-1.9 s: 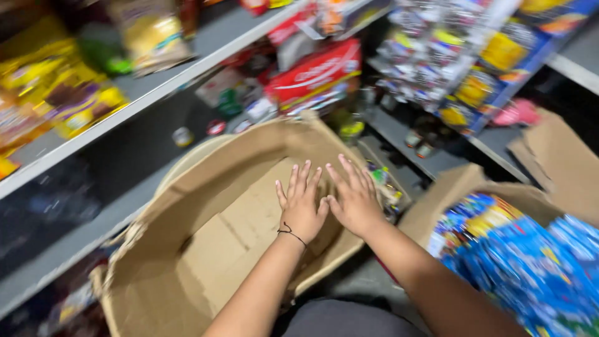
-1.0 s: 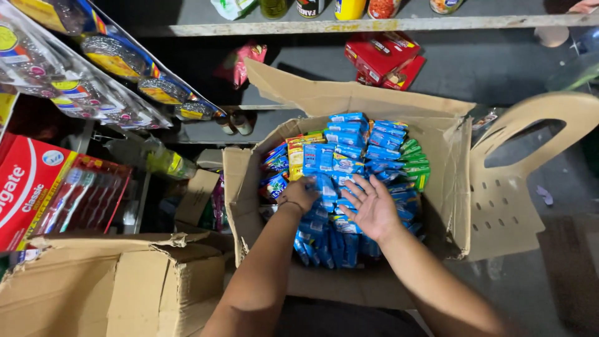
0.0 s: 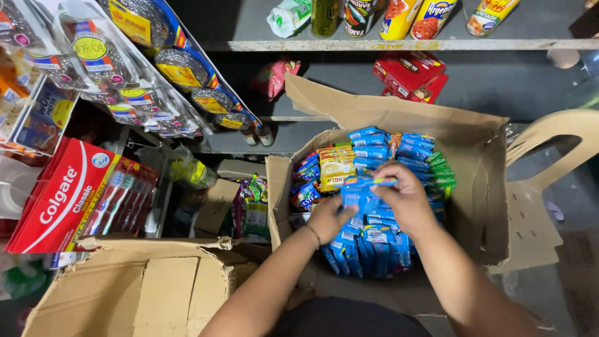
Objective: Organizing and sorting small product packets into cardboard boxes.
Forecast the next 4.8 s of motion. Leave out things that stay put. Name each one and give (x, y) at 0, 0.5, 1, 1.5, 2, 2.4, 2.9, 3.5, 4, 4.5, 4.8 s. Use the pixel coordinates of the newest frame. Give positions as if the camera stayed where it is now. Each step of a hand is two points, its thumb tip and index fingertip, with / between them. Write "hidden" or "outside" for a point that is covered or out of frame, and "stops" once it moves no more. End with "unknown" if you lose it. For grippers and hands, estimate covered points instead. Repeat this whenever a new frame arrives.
strip of blue milk sachets: (363, 197) (348, 193) (380, 185) (372, 194) (390, 183) (374, 195) (384, 179) (382, 196) (390, 187) (381, 203) (382, 205)
left hand: (356, 210)/(353, 192) (328, 176)/(352, 175) (356, 222)/(353, 194) (337, 169)/(363, 172) (354, 217)/(363, 206) (330, 169)/(356, 168) (346, 206)/(360, 200) (333, 169)/(363, 168) (347, 197)/(363, 183) (336, 182)/(354, 181) (355, 201)/(359, 189)
right hand: (375, 189)/(380, 176) (366, 225)/(359, 208) (385, 185)/(383, 170) (376, 197)/(375, 185) (395, 180)/(391, 166) (379, 197)/(382, 179) (398, 180)/(389, 167) (390, 202)/(403, 163) (420, 185)/(401, 176) (399, 206)/(394, 178) (408, 210)/(387, 192)

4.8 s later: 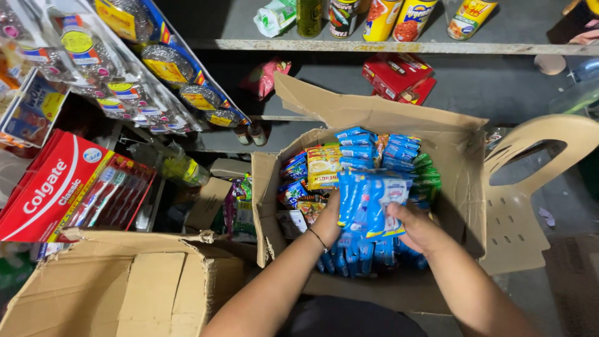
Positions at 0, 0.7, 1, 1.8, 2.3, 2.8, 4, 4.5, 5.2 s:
strip of blue milk sachets: (373, 201) (400, 162) (340, 167) (141, 314) (146, 290) (136, 295) (130, 287) stops
left hand: (346, 197)/(351, 186) (332, 194)/(340, 196) (278, 180)/(316, 166) (134, 336)/(155, 324) (160, 304)/(145, 311) (143, 309)/(146, 321) (147, 291)/(151, 279) (306, 209)/(310, 202) (364, 240)/(359, 224)
right hand: (397, 204)/(378, 189) (447, 139)/(399, 126) (387, 142)/(349, 137) (145, 275)/(138, 300) (172, 252)/(172, 262) (160, 250)/(167, 259) (212, 223)/(201, 232) (352, 213)/(351, 208) (383, 233)/(382, 226)

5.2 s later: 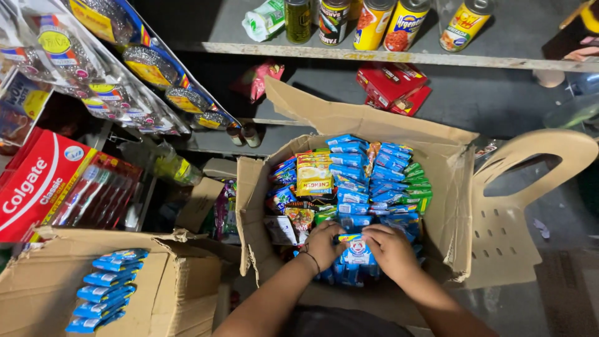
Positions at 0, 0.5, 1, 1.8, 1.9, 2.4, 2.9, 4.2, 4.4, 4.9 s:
strip of blue milk sachets: (356, 249) (364, 223) (351, 224) (373, 222) (369, 224) (393, 191) (314, 192) outside outside (119, 330)
left hand: (347, 246)/(343, 229) (343, 250)/(343, 233) (346, 221)/(346, 205) (332, 196)/(356, 201) (342, 203)/(358, 201) (321, 201)/(342, 214) (306, 209)/(289, 173) outside outside outside
right hand: (366, 240)/(364, 233) (390, 208)/(381, 206) (365, 206)/(381, 196) (380, 211)/(381, 197) (375, 211)/(375, 200) (408, 184)/(403, 170) (317, 195)/(340, 153) outside/(110, 333) outside/(168, 334) (158, 322)/(152, 312)

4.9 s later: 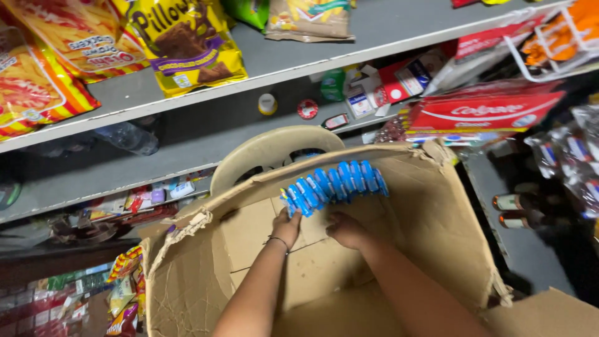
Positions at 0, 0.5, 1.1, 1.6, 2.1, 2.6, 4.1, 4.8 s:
strip of blue milk sachets: (305, 194) (320, 186) stops
left hand: (300, 210)/(294, 207) (393, 215)/(395, 205) outside outside outside outside outside outside
right hand: (328, 230)/(329, 215) (419, 232)/(412, 217) outside outside outside outside outside outside

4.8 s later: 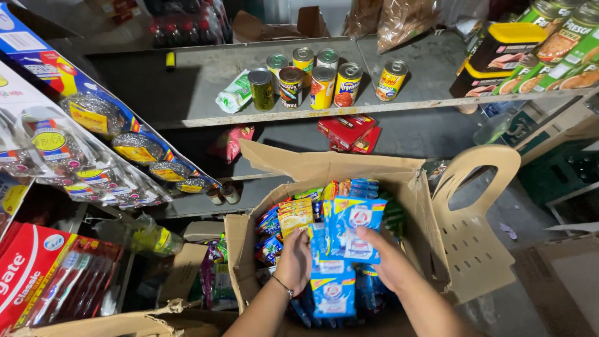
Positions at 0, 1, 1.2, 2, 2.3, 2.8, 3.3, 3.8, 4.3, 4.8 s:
strip of blue milk sachets: (346, 239) (306, 235) (273, 241) outside outside outside outside outside stops
left hand: (307, 228)/(330, 229) (266, 243)/(277, 219) (235, 278)/(240, 229) outside outside outside outside outside (272, 244)/(271, 233) (301, 258)/(300, 250)
right hand: (361, 230)/(352, 217) (303, 246)/(312, 205) (274, 256)/(276, 209) outside outside outside outside outside (303, 231)/(300, 225) (324, 249)/(325, 243)

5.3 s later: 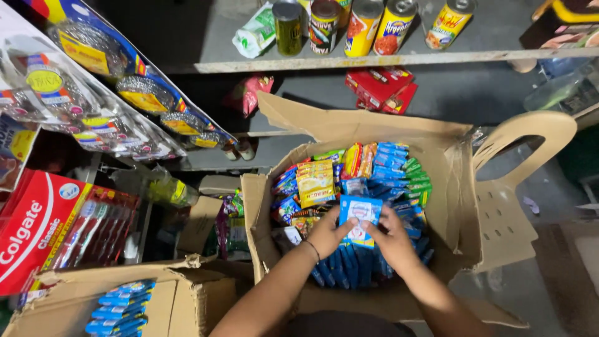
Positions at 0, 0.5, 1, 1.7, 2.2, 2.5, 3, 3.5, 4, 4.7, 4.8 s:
strip of blue milk sachets: (359, 220) (374, 212) (371, 223) (349, 209) (237, 258) outside outside outside outside outside outside
left hand: (356, 224)/(355, 213) (348, 219)/(350, 210) (352, 204)/(361, 200) (337, 202)/(310, 172) (242, 249)/(207, 215) (135, 335)/outside outside outside outside (211, 254)/(203, 245) (255, 231)/(249, 221)
right hand: (368, 224)/(383, 202) (394, 202)/(383, 196) (378, 216)/(372, 210) (353, 201)/(351, 190) (267, 234)/(260, 194) (157, 329)/(146, 287) outside outside outside (228, 244)/(216, 236) (267, 219)/(258, 213)

